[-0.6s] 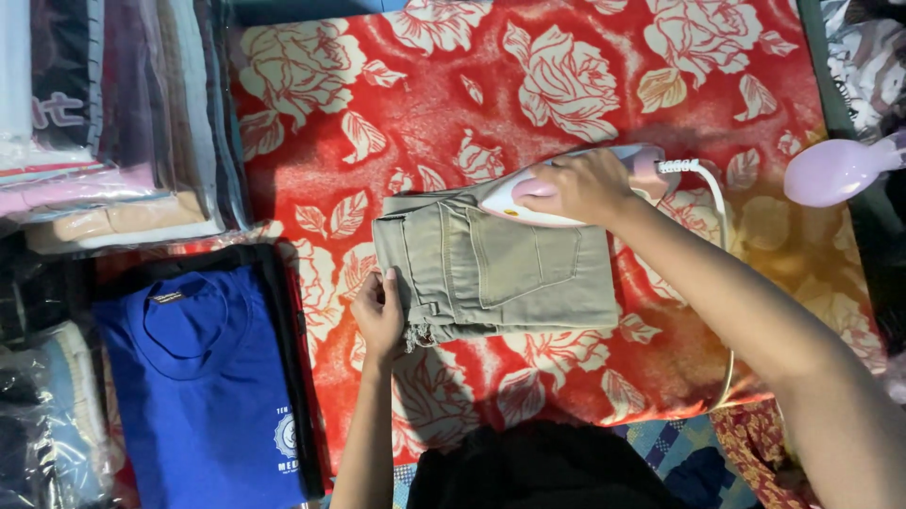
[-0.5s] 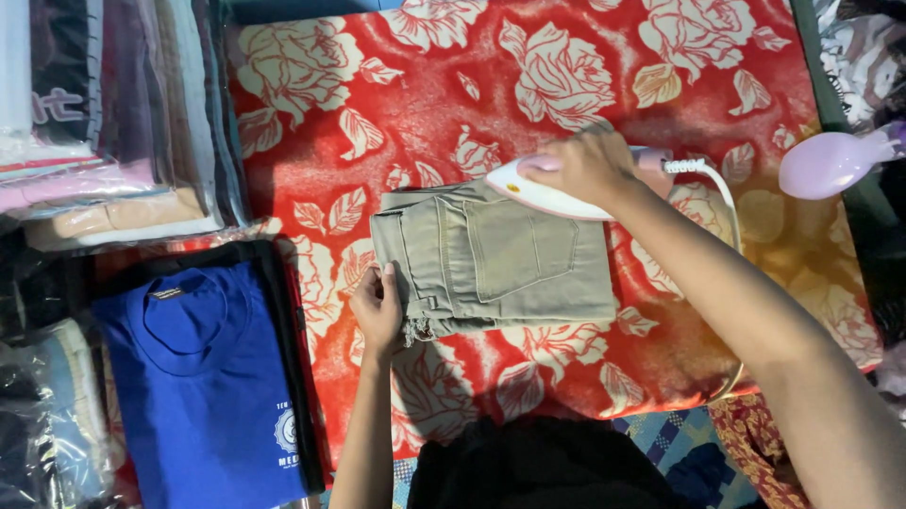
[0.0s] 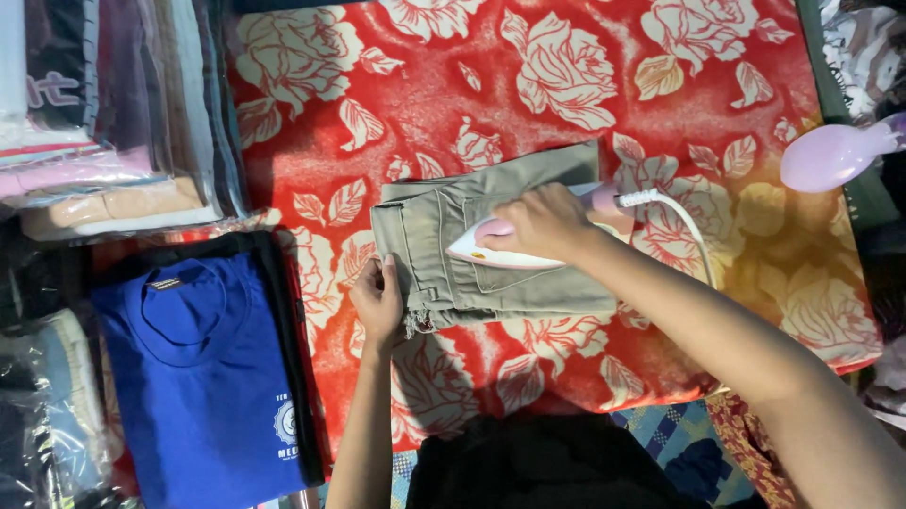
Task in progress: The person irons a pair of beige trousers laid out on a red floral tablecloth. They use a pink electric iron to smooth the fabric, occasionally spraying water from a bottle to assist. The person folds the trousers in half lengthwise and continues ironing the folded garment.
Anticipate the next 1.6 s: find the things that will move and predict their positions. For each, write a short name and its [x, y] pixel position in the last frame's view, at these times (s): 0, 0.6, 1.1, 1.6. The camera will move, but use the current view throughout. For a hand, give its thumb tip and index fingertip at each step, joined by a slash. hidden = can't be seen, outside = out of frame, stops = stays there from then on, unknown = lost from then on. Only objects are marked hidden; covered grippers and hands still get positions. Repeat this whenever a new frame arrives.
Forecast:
pink and white electric iron: [538, 230] [632, 257] [615, 274] [676, 303]
right hand: [485, 245]/[502, 223] [591, 242]/[603, 218] [562, 260]/[589, 245] [639, 280]/[661, 266]

